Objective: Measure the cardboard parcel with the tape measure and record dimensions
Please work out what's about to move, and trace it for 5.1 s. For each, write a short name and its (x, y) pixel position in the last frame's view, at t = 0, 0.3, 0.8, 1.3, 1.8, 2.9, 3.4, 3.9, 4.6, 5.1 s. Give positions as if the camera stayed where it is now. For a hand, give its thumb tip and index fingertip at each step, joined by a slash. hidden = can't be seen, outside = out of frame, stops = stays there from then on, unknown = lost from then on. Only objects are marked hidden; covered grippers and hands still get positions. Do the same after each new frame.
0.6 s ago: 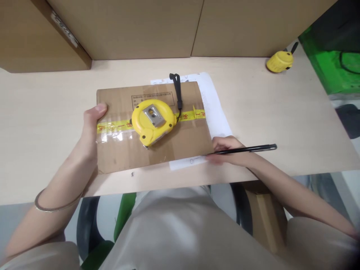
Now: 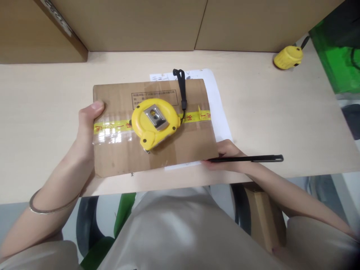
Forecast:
cardboard parcel with yellow tape: (154, 126) (153, 126) (154, 126) (154, 126) (154, 126) (164, 122) (162, 123) (167, 122) (164, 123) (148, 126)
yellow tape measure with metal clip: (155, 123) (155, 123) (155, 123) (155, 123) (155, 123) (155, 123) (156, 125) (146, 94) (203, 82) (190, 127)
black pen: (245, 159) (250, 161) (253, 163) (255, 162) (258, 165) hidden hidden hidden hidden hidden
white paper sheet with notes: (218, 124) (219, 124) (219, 124) (220, 124) (219, 124) (193, 164) stops
left hand: (102, 99)/(126, 103) (101, 99)/(125, 100) (103, 100)/(125, 100) (100, 100)/(127, 105) (102, 100)/(124, 105) (112, 96)/(126, 100) (62, 85)/(127, 99) (110, 106)/(125, 98) (110, 104)/(124, 100) (121, 172)/(120, 129)
right hand: (203, 164)/(219, 163) (204, 164)/(216, 164) (205, 163)/(214, 164) (206, 165)/(216, 165) (207, 164)/(216, 165) (223, 108)/(229, 119) (152, 143)/(139, 102) (138, 113)/(128, 88) (194, 104)/(180, 78) (165, 139)/(136, 124)

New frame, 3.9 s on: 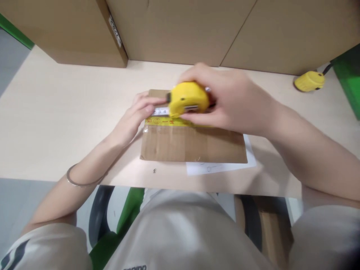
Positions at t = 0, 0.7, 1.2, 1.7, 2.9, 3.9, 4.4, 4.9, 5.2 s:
cardboard parcel with yellow tape: (194, 126) (192, 127) (200, 126) (195, 126) (198, 114) (208, 107) (207, 109) (199, 118) (194, 120)
yellow tape measure with metal clip: (188, 100) (242, 95) (231, 131) (218, 96) (324, 110) hidden hidden (212, 18) (190, 100)
left hand: (151, 106)/(160, 101) (152, 105)/(160, 102) (164, 162)/(184, 125) (199, 182)/(213, 163) (140, 87)/(163, 96) (156, 148)/(150, 87) (160, 146)/(136, 69) (144, 93)/(157, 92) (154, 94)/(165, 102)
right hand: (184, 115)/(178, 94) (231, 113)/(224, 90) (212, 139)/(190, 123) (217, 101)/(195, 90) (291, 129)/(292, 116) unknown

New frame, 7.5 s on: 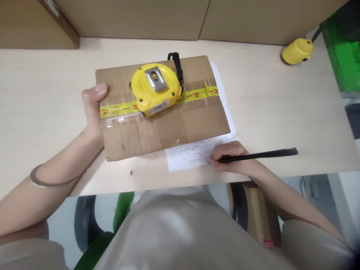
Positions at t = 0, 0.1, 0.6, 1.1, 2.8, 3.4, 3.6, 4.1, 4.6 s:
cardboard parcel with yellow tape: (161, 107) (162, 107) (162, 107) (161, 107) (160, 131) (166, 133) (167, 135) (166, 139) (168, 134)
yellow tape measure with metal clip: (156, 89) (156, 89) (156, 89) (156, 89) (156, 89) (156, 89) (160, 119) (106, 114) (265, 102)
black pen: (256, 156) (256, 157) (257, 156) (259, 157) hidden (229, 121) stops
white paper sheet with notes: (197, 150) (197, 150) (197, 150) (197, 149) (222, 144) stops
left hand: (105, 85)/(124, 87) (104, 84)/(122, 83) (105, 84)/(121, 79) (103, 84)/(122, 84) (106, 100)/(110, 96) (113, 109)/(110, 85) (106, 100)/(127, 103) (80, 85)/(111, 97) (119, 120)/(128, 103)

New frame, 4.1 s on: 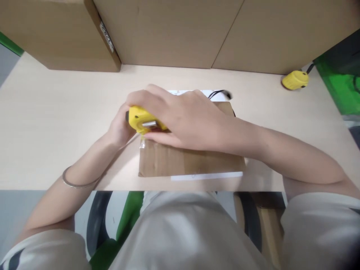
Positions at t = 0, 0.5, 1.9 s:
yellow tape measure with metal clip: (145, 120) (273, 118) hidden
left hand: (136, 99)/(152, 107) (154, 125)/(162, 112) (203, 199)/(216, 174)
right hand: (150, 131)/(131, 108) (258, 130)/(262, 105) unknown

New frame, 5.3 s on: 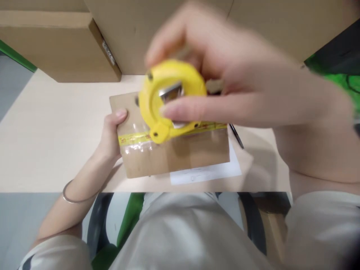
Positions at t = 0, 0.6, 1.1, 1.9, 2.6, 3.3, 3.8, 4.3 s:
cardboard parcel with yellow tape: (172, 135) (170, 127) (166, 128) (165, 135) stops
yellow tape measure with metal clip: (172, 100) (165, 139) stops
black pen: (236, 135) (236, 135) (237, 131) (243, 86) (243, 91) (244, 92) (246, 93) (247, 93)
white paper sheet with notes: (205, 171) (205, 171) (205, 171) (226, 136) (224, 137) (225, 139) stops
left hand: (125, 110)/(137, 108) (134, 106)/(149, 108) (132, 101)/(132, 106) (133, 104)/(138, 106) (137, 102)/(146, 102) (134, 103)/(143, 102) stops
right hand: (184, 61)/(154, 74) (232, 106)/(241, 117) (230, 130)/(237, 138) (207, 111)/(217, 108) (208, 111)/(218, 109) (209, 110)/(219, 108) stops

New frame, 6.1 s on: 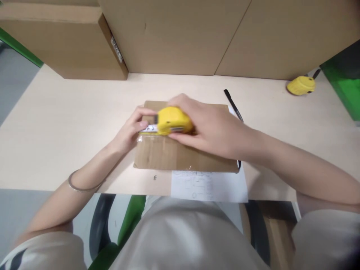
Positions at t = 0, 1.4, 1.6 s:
yellow tape measure with metal clip: (173, 121) hidden (216, 140)
left hand: (148, 121)/(153, 116) (193, 197)/(200, 167) (196, 193)/(206, 171)

